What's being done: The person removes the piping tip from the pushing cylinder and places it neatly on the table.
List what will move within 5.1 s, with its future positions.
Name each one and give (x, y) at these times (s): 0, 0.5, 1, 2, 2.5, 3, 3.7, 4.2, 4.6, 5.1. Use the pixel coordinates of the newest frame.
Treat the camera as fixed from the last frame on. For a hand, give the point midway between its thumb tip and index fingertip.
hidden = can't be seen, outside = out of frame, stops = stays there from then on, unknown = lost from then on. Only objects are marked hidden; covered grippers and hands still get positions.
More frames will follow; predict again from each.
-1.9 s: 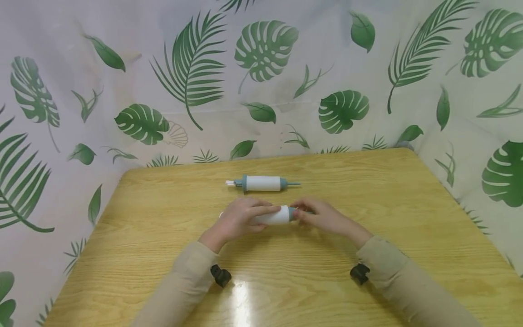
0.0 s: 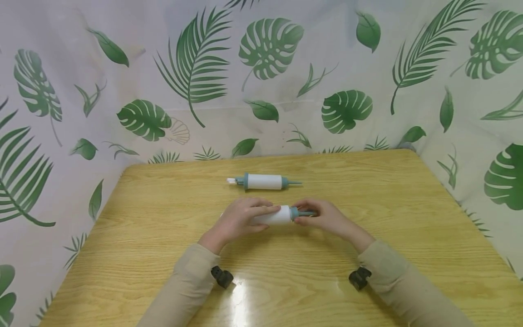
long teal piping tip: (306, 213) (310, 214) (309, 215) (308, 217) (303, 218) (302, 218) (295, 217) (291, 217) stops
left hand: (280, 215) (280, 215) (279, 215) (283, 212) (294, 216) (295, 213) stops

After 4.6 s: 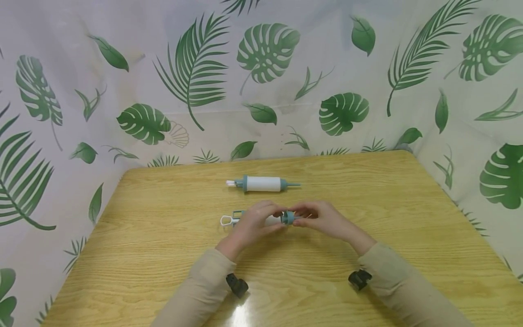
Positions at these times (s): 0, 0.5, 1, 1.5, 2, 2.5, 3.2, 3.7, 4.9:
long teal piping tip: (291, 218) (289, 216) (293, 216) (302, 214) (308, 215) (309, 221) stops
teal screw ring: (290, 217) (296, 215) (309, 213) (323, 212) (325, 217) (326, 221) stops
left hand: (292, 214) (291, 214) (293, 213) (303, 212) (309, 212) (311, 215) (309, 216) (299, 205) (275, 175)
right hand: (296, 211) (302, 210) (314, 208) (327, 208) (329, 212) (328, 216) (328, 214) (322, 209) (290, 178)

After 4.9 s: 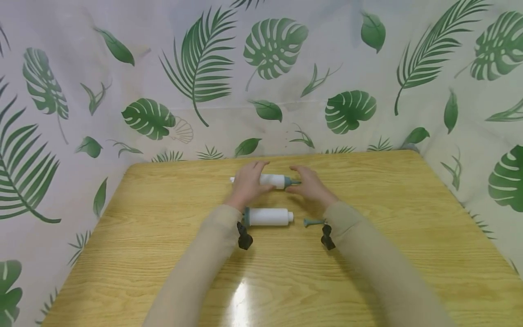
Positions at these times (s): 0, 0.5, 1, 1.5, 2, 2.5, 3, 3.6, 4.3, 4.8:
long teal piping tip: (297, 183) (294, 181) (294, 181) (298, 177) (304, 179) (307, 182) (308, 181) hidden hidden (308, 185)
teal screw ring: (288, 182) (288, 181) (287, 181) (289, 176) (295, 179) (297, 181) stops
left hand: (279, 173) (277, 177) (276, 179) (276, 177) (279, 180) (280, 183) stops

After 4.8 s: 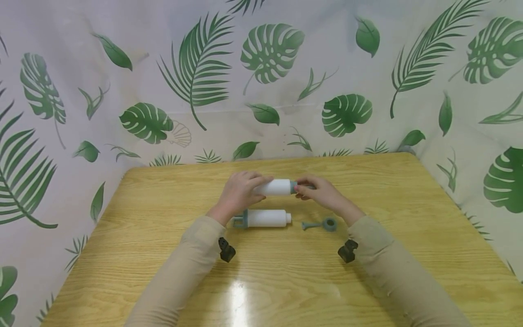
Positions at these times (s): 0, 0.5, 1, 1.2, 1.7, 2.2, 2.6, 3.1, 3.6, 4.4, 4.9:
white piping cylinder with teal plunger: (264, 187) (265, 187) (265, 188) (265, 189) (264, 190) (265, 189) (262, 189) (258, 189) (255, 191) (254, 187) (255, 182)
long teal piping tip: (306, 187) (307, 188) (306, 190) (305, 189) (306, 190) (306, 189) (311, 188) (311, 191) (309, 193) (307, 194) (299, 198)
teal screw ring: (293, 186) (294, 188) (295, 188) (294, 189) (294, 189) (295, 188) (300, 187) (301, 189) (299, 191) (297, 193) (290, 197)
left hand: (277, 187) (277, 188) (277, 188) (277, 188) (276, 189) (277, 188) (274, 187) (270, 187) (268, 188) (280, 188) (296, 196)
right hand: (299, 184) (299, 185) (298, 184) (298, 186) (298, 188) (298, 187) (302, 185) (304, 186) (302, 189) (300, 191) (295, 195)

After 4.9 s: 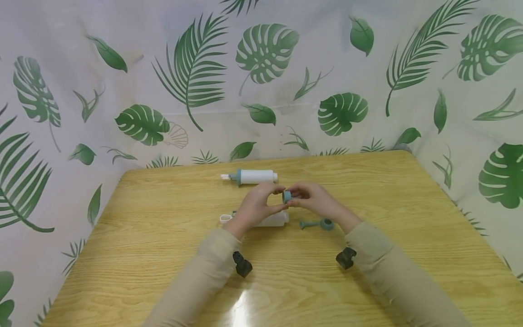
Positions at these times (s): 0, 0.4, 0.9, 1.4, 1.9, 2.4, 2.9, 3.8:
long teal piping tip: (296, 197) (293, 197) (290, 196) (286, 197) (285, 195) (282, 195) (283, 187) (298, 188)
teal screw ring: (287, 196) (283, 196) (279, 195) (284, 197) (286, 195) (291, 194) (307, 188) (316, 189)
left hand: (293, 196) (289, 194) (285, 194) (289, 195) (290, 194) (284, 191) (287, 187) (302, 187)
right hand: (292, 195) (295, 195) (299, 195) (296, 195) (293, 193) (296, 192) (311, 188) (319, 186)

